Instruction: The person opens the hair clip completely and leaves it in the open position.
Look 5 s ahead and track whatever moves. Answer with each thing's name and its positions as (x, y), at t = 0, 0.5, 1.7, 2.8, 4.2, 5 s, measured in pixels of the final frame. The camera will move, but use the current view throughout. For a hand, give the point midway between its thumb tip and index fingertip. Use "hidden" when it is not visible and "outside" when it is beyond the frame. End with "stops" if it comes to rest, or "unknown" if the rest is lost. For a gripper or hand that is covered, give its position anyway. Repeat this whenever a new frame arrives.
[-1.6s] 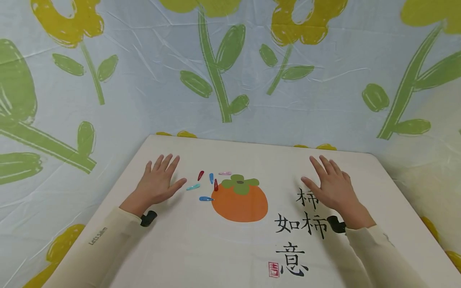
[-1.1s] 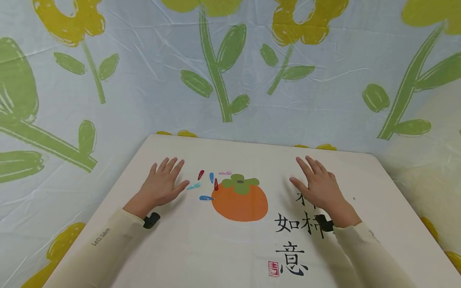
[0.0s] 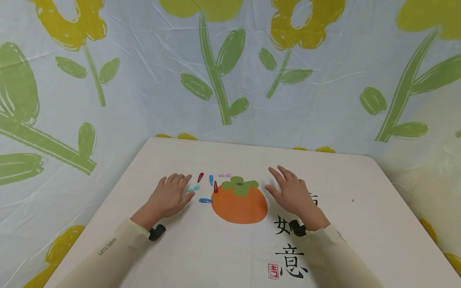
left hand: (191, 186) (193, 190) (196, 198) (198, 200) (201, 201) (201, 202)
right hand: (270, 179) (260, 183) (237, 193) (221, 201) (212, 204) (212, 203)

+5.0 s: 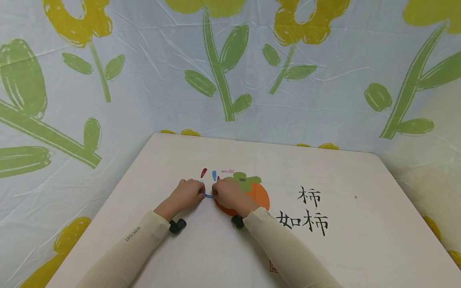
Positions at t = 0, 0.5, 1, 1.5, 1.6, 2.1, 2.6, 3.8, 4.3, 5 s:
blue snap hair clip: (209, 196) (211, 192) (215, 190) (223, 191) (224, 191) (228, 191) stops
left hand: (204, 197) (206, 194) (211, 195) (218, 195) (219, 195) (224, 194) stops
right hand: (215, 198) (217, 195) (223, 194) (231, 194) (232, 194) stops

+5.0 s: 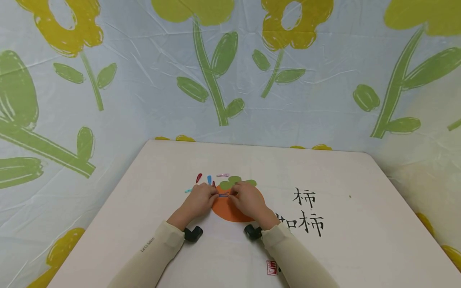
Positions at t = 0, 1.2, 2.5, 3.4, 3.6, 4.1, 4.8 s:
left hand: (220, 198) (220, 204) (219, 204) (216, 196) (216, 191) (217, 181) (219, 174)
right hand: (230, 199) (231, 203) (230, 206) (229, 198) (229, 194) (232, 185) (231, 178)

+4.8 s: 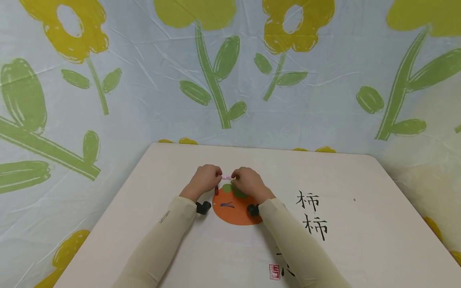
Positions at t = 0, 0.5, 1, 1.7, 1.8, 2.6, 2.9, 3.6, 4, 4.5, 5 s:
pink snap hair clip: (226, 178) (226, 178) (226, 178) (225, 177) (226, 177) (226, 178) (227, 178) (231, 177) (233, 177) (237, 180) (238, 185)
left hand: (222, 176) (221, 175) (221, 178) (220, 179) (220, 179) (220, 178) (222, 179) (227, 179) (230, 178) (233, 181) (235, 187)
right hand: (233, 181) (233, 178) (230, 177) (231, 178) (231, 179) (232, 179) (233, 180) (236, 179) (238, 177) (242, 181) (244, 186)

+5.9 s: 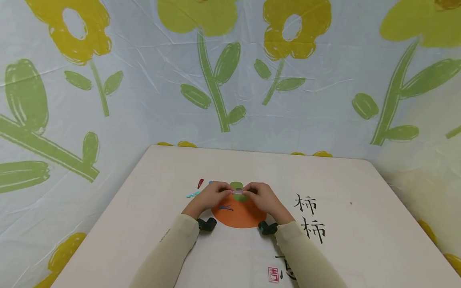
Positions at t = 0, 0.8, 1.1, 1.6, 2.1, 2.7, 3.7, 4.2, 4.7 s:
pink snap hair clip: (237, 192) (237, 193) (238, 194) (238, 193) (237, 193) (238, 196) (237, 201) stops
left hand: (234, 193) (234, 194) (233, 195) (234, 195) (234, 194) (234, 197) (233, 202) stops
right hand: (243, 194) (242, 195) (243, 196) (243, 195) (243, 195) (243, 196) (242, 202) stops

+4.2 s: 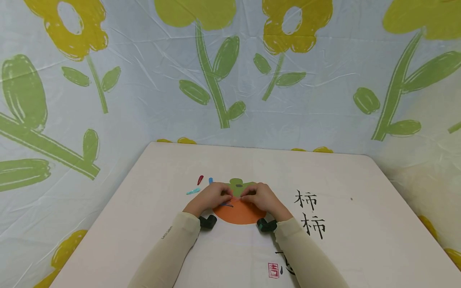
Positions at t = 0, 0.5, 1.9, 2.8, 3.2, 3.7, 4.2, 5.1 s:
left hand: (233, 199) (232, 199) (230, 192) (218, 182) (214, 182) (212, 186) (212, 192) (214, 196)
right hand: (242, 199) (242, 200) (240, 197) (230, 187) (226, 185) (222, 183) (219, 182) (218, 185)

